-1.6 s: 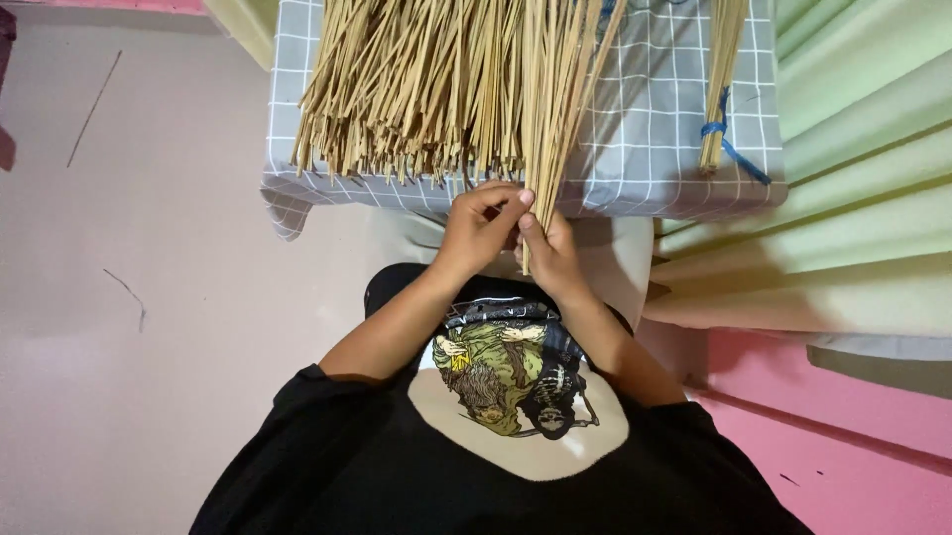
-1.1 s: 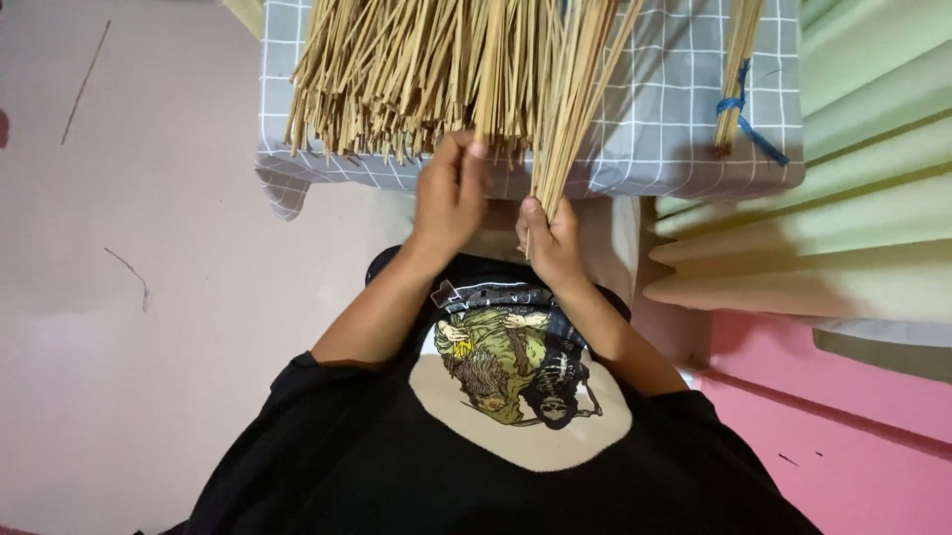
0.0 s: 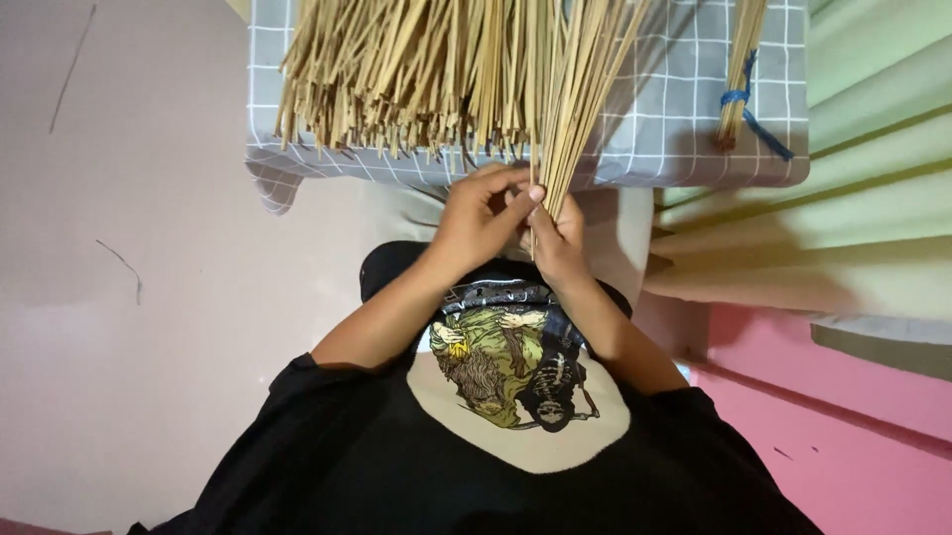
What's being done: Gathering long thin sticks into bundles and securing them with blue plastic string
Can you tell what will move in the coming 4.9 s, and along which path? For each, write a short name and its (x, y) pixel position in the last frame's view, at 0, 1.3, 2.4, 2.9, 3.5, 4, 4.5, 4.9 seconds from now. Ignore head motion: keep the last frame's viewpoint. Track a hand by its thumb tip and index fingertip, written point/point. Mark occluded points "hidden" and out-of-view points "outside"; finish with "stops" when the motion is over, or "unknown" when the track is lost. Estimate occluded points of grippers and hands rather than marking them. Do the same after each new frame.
loose bunch of thin tan sticks: (577, 97) (572, 77) (634, 70) (551, 62) (635, 41) (558, 44) (654, 40) (567, 49)
left hand: (534, 193)/(537, 176) (534, 187)/(536, 174) outside/(382, 1) (515, 140)/(523, 140) (406, 3)/(393, 11) (523, 104)/(531, 103) outside (533, 101)/(534, 82)
right hand: (534, 194)/(535, 199) (535, 197)/(532, 195) (562, 191)/(554, 193) (532, 157)/(521, 147) (604, 108)/(590, 98) (536, 122)/(528, 124) (598, 117)/(587, 126) (554, 131)/(537, 139)

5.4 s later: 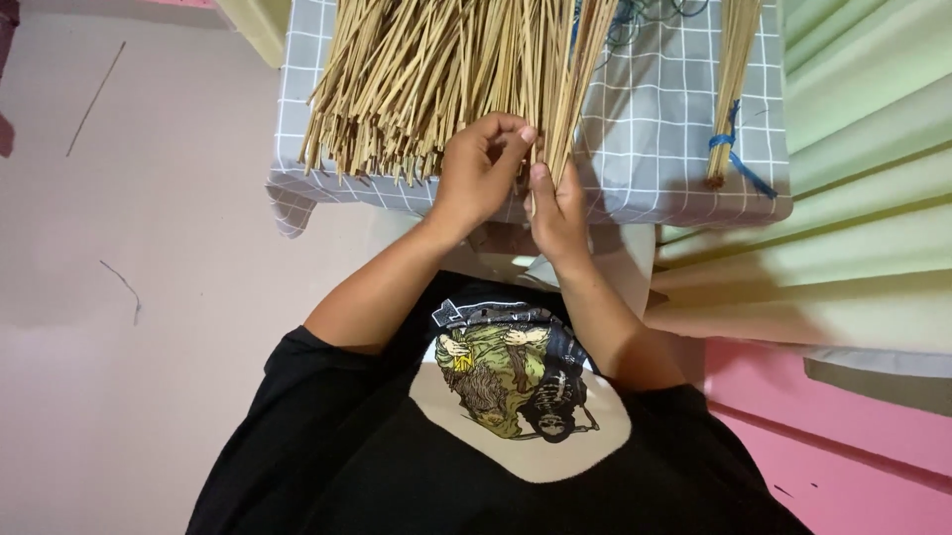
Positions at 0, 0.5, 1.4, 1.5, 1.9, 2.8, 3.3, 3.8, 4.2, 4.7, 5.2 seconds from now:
loose bunch of thin tan sticks: (570, 82) (618, 90) (611, 88) (639, 89) (653, 88) (632, 93) (580, 103) (615, 94) (621, 90) (573, 93) (616, 90)
left hand: (527, 136)/(533, 134) (447, 75)/(462, 72) (530, 138)/(539, 134) (501, 99)/(511, 97) (441, 31)/(434, 43) (443, 52)/(445, 46) (528, 141)/(529, 133) (435, 41)/(439, 56) (443, 29)/(436, 2) (526, 169)/(534, 163) (429, 30)/(431, 16)
right hand: (540, 156)/(531, 168) (570, 162)/(562, 163) (567, 162)/(555, 165) (582, 159)/(570, 161) (596, 155)/(587, 159) (574, 170)/(567, 162) (538, 189)/(531, 179) (565, 182)/(556, 182) (569, 185)/(561, 182) (534, 194)/(523, 194) (569, 185)/(559, 183)

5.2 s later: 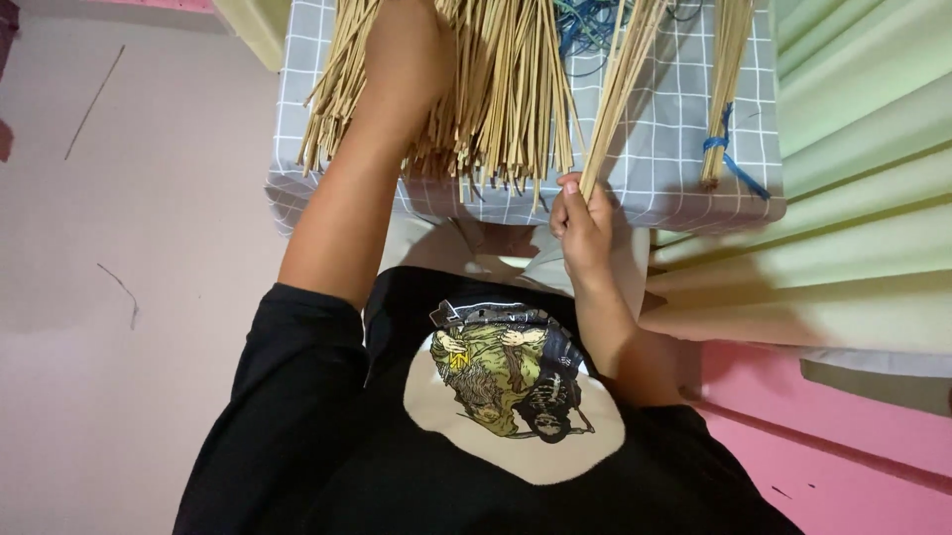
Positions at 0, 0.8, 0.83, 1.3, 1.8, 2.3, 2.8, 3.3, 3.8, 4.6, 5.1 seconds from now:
loose bunch of thin tan sticks: (617, 89) (586, 90) (583, 90) (651, 83) (634, 86) (577, 91) (561, 94) (657, 98) (667, 95) (600, 99) (557, 94)
left hand: (430, 28)/(432, 14) (539, 164)/(546, 162) (537, 160)/(545, 161) (434, 22)/(431, 30) (456, 21)/(444, 29) (548, 163)/(557, 166) (532, 146)/(539, 167) (459, 35)/(459, 51) outside (563, 168)/(566, 160) (504, 111)/(519, 116)
right hand: (569, 184)/(560, 182) (545, 186)/(535, 191) (544, 185)/(535, 192) (591, 176)/(578, 181) (582, 176)/(568, 182) (548, 186)/(531, 187) (548, 183)/(535, 192) (597, 180)/(583, 183) (609, 178)/(589, 183) (563, 185)/(543, 186) (548, 192)/(535, 187)

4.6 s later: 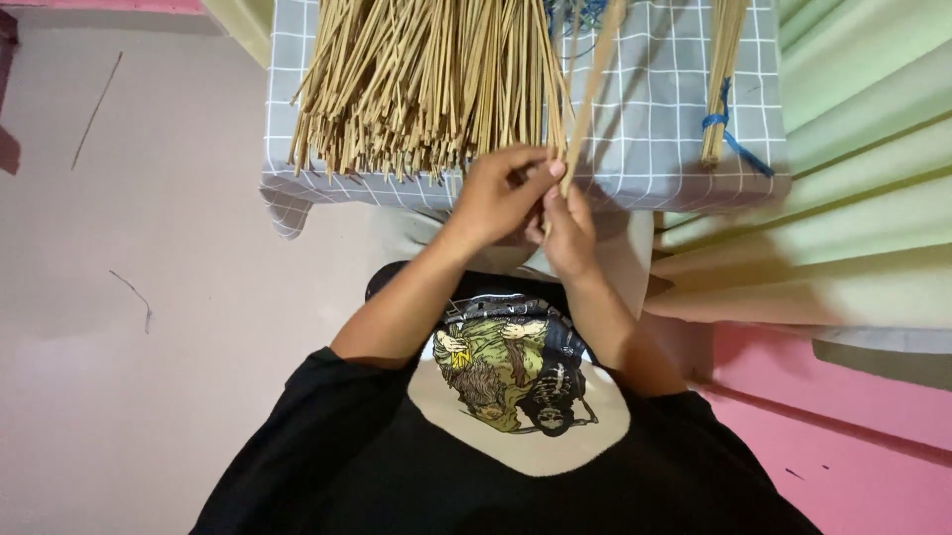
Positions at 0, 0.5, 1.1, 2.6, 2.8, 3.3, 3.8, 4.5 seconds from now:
loose bunch of thin tan sticks: (591, 92) (546, 90) (653, 83) (641, 106) (682, 100) (662, 100) (582, 99) (669, 103)
left hand: (553, 165)/(557, 156) (490, 110)/(506, 114) (430, 37)/(434, 44) (482, 112)/(496, 129) (435, 36)/(434, 49) (463, 26)/(457, 30) (538, 171)/(544, 168) (451, 22)/(448, 29)
right hand: (556, 182)/(537, 183) (541, 189)/(528, 185) (596, 176)/(579, 176) (581, 184)/(566, 181) (616, 180)/(601, 180) (602, 181)/(587, 182) (549, 192)/(535, 198) (604, 184)/(587, 186)

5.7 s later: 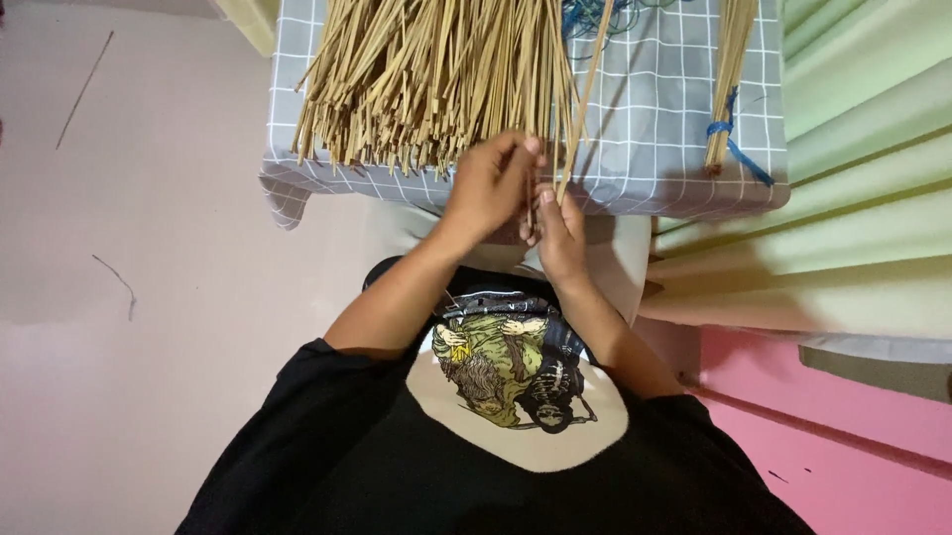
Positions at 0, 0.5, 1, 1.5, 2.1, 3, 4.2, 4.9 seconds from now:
loose bunch of thin tan sticks: (585, 97) (644, 95) (593, 97) hidden hidden hidden hidden hidden
bundle of thin tan sticks: (729, 65) (729, 65) (729, 65) (729, 65) (729, 65) (748, 60) (605, 79) (587, 78)
blue plastic string: (721, 128) (721, 128) (721, 128) (721, 128) (721, 128) (739, 139) (574, 147) (580, 162)
left hand: (528, 143)/(542, 150) (444, 34)/(439, 34) (470, 137)/(489, 149) (441, 161)/(454, 171) (458, 47)/(453, 60) (503, 241)/(502, 239) (572, 160)/(566, 152) (529, 141)/(543, 140)
right hand: (549, 190)/(530, 196) (591, 182)/(570, 185) (560, 174)/(536, 172) (522, 92)/(558, 46) (567, 213)/(571, 184) (722, 149)/(738, 145) (548, 177)/(613, 127) (570, 214)/(628, 138)

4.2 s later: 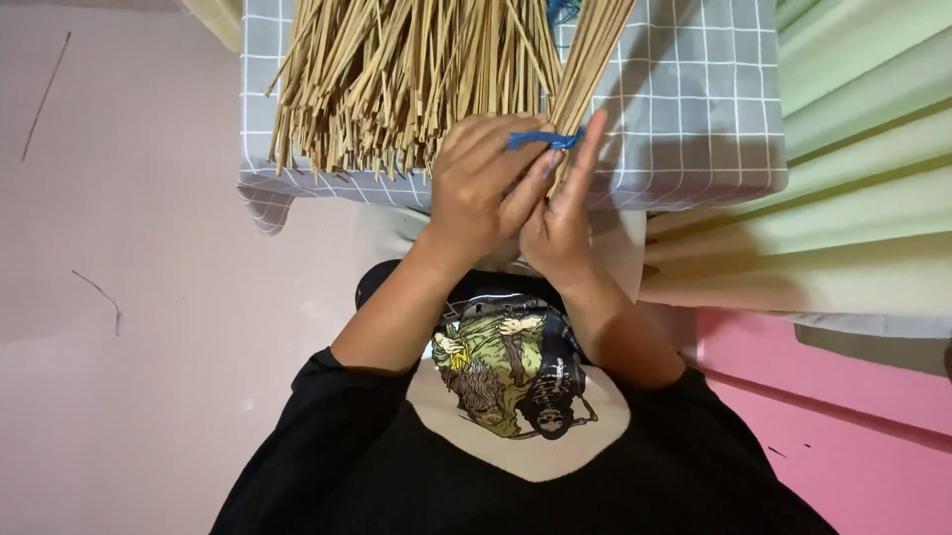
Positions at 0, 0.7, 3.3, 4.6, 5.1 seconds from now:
bundle of thin tan sticks: (586, 67) (568, 67) (178, 40) outside outside
blue plastic string: (556, 141) (564, 155) hidden outside outside
left hand: (556, 152)/(550, 144) (512, 133)/(526, 131) (288, 50)/(329, 122) (525, 101)/(529, 106) (523, 94)/(520, 102)
right hand: (534, 170)/(598, 115) (558, 207)/(614, 125) unknown

